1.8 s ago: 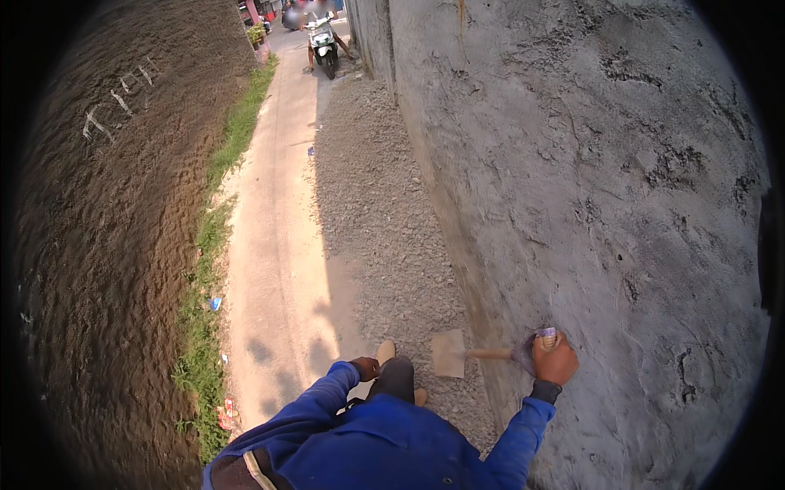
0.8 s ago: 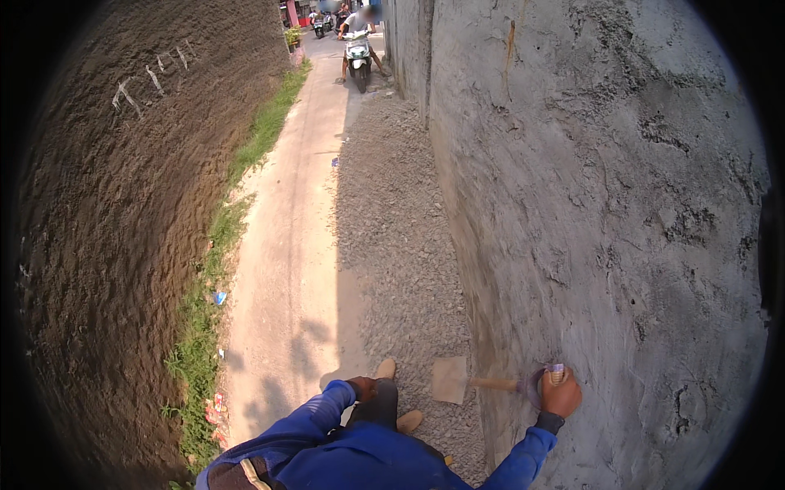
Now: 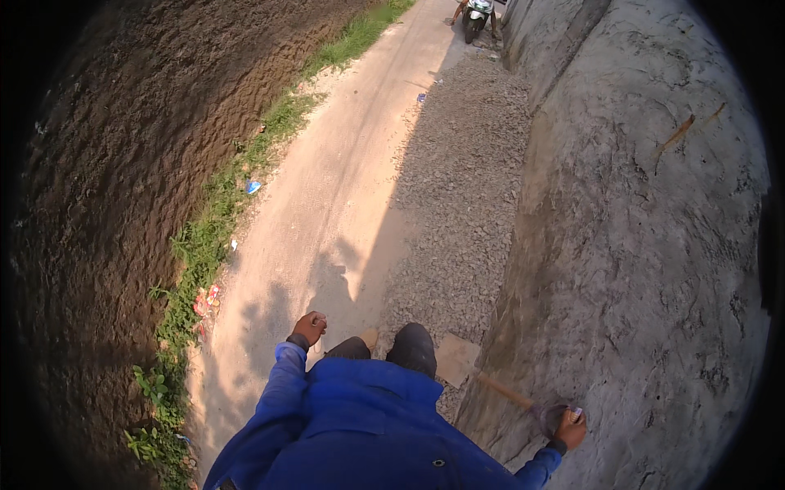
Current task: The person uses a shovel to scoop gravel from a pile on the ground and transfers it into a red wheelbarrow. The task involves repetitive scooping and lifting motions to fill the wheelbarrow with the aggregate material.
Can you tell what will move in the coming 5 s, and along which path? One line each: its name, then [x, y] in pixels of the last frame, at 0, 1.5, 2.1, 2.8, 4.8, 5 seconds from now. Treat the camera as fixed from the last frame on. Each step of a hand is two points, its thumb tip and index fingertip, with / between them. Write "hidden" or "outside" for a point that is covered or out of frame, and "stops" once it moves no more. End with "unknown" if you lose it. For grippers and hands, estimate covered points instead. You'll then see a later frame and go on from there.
shovel with wooden shaft and purple grip: [500, 388] [469, 375] [472, 349] hidden [449, 209] [419, 209]
left hand: [325, 321]/[325, 320] [336, 391]/[337, 391] [346, 379]/[346, 381] [459, 258]/[459, 247] [363, 69]/[365, 71] [398, 45]/[399, 49]
right hand: [569, 410]/[581, 411] [511, 365]/[527, 361] [504, 344]/[522, 342] [520, 346]/[537, 343] [443, 206]/[443, 219] [412, 207]/[393, 221]

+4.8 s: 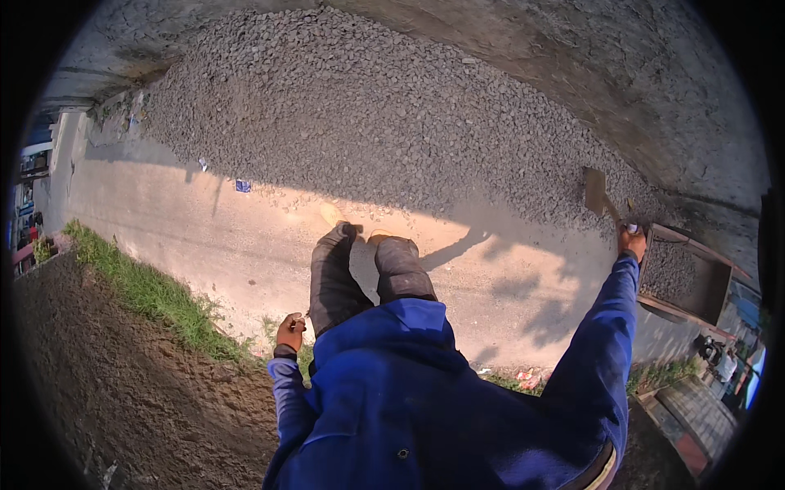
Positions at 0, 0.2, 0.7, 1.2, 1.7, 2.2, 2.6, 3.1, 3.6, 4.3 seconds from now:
shovel with wooden shaft and purple grip: [611, 208] [612, 244] [515, 319] [470, 356] [494, 343] [443, 246] [425, 222] [497, 299] [619, 324] [600, 308]
left hand: [296, 323]/[295, 317] [243, 287]/[246, 278] [367, 303]/[369, 296] [425, 369]/[424, 365] [490, 337]/[478, 333] [445, 228]/[442, 226] [422, 192]/[420, 194] [497, 266]/[495, 268] [630, 304]/[629, 297] [604, 306]/[599, 299]
right hand: [625, 224]/[636, 228] [649, 270]/[650, 283] [561, 396]/[560, 395] [513, 407]/[513, 411] [538, 398]/[533, 402] [497, 319]/[489, 322] [474, 300]/[464, 300] [516, 373]/[508, 375] [577, 392]/[578, 391] [586, 394]/[580, 393]

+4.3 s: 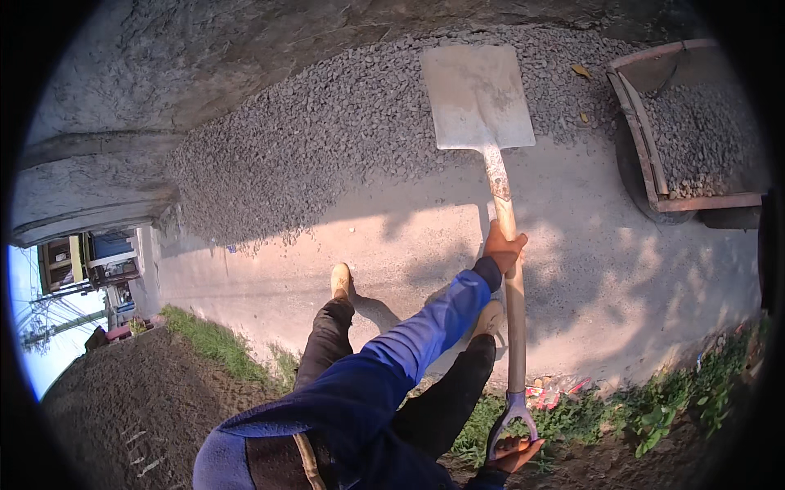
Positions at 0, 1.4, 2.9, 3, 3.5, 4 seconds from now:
shovel with wooden shaft and purple grip: [509, 243] [318, 237] [460, 282] [437, 286] [312, 220] [305, 235]
left hand: [522, 234]/[508, 225] [312, 218]/[311, 219] [465, 268]/[460, 269] [447, 275]/[444, 277] [301, 208]/[302, 209] [297, 218]/[297, 220]
right hand: [547, 437]/[527, 435] [393, 313]/[379, 313] [576, 389]/[561, 396] [562, 365]/[549, 375] [380, 256]/[372, 262] [379, 285]/[369, 289]

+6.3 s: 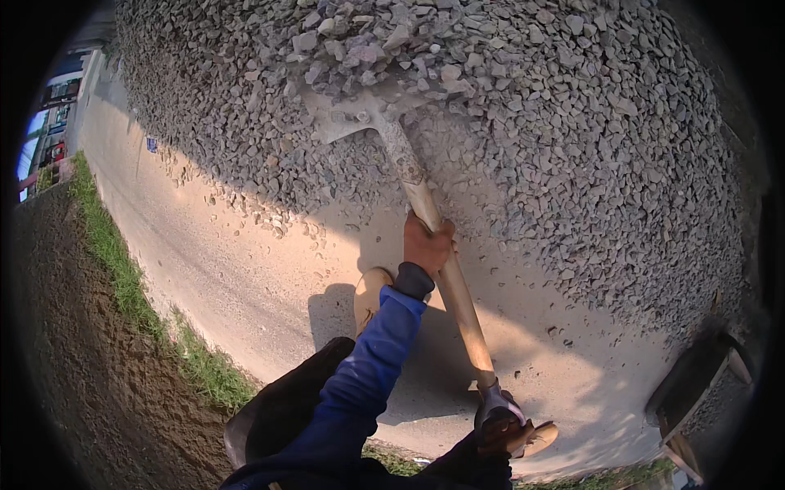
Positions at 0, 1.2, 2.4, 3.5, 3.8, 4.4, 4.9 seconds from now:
shovel with wooden shaft and purple grip: [442, 251] outside [529, 401] [545, 483] outside [681, 483] [605, 434]
left hand: [450, 223]/[442, 220] [665, 478]/[664, 476] [544, 389]/[536, 383] [572, 445]/[566, 448] [655, 489]/[655, 485] unknown
right hand: [530, 420]/[511, 408] outside outside outside outside outside outside

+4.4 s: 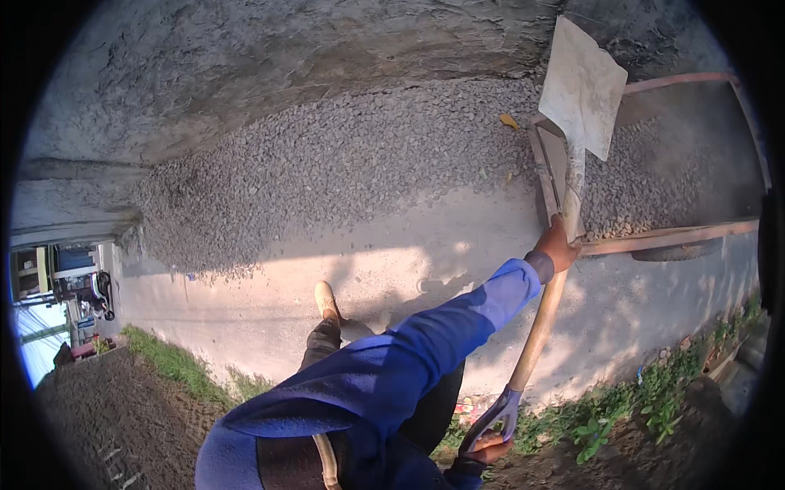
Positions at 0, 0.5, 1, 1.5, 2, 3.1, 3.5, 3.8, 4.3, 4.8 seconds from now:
shovel with wooden shaft and purple grip: [564, 251] [398, 272] [367, 235] [353, 250] [432, 298] [411, 281] [423, 310] [319, 251] [320, 259] [402, 282]
left hand: [578, 244]/[558, 223] [401, 263]/[396, 265] [354, 221]/[354, 223] [350, 234]/[349, 237] [443, 280]/[438, 277] [413, 271]/[410, 272] [422, 301]/[419, 302] [309, 233]/[308, 234] [312, 241]/[312, 243] [404, 260]/[401, 260]
right hand: [517, 436]/[505, 434] [525, 344]/[512, 349] [446, 304]/[435, 308] [444, 316]/[432, 318] [504, 416]/[493, 415] [534, 354]/[520, 362] [516, 369]/[503, 378] [394, 306]/[382, 309] [401, 308]/[390, 312] [498, 379]/[485, 380]

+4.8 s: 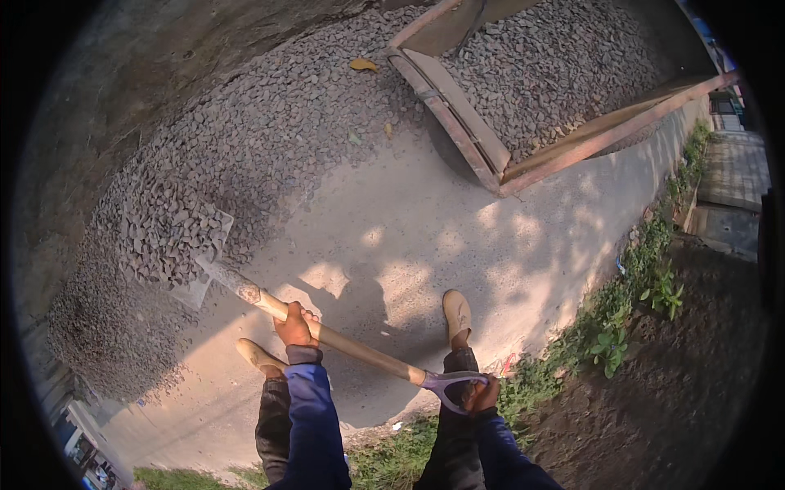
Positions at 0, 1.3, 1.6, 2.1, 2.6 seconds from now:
shovel with wooden shaft and purple grip: [316, 331] [384, 344] [327, 340] [185, 316] [239, 347]
left hand: [302, 303]/[299, 305] [383, 332]/[381, 333] [316, 331]/[317, 333] [171, 301]/[173, 304] [219, 330]/[219, 331]
right hand: [493, 375]/[480, 385] [585, 354]/[572, 364] [481, 361]/[471, 371] [253, 311]/[247, 323] [373, 370]/[363, 378]

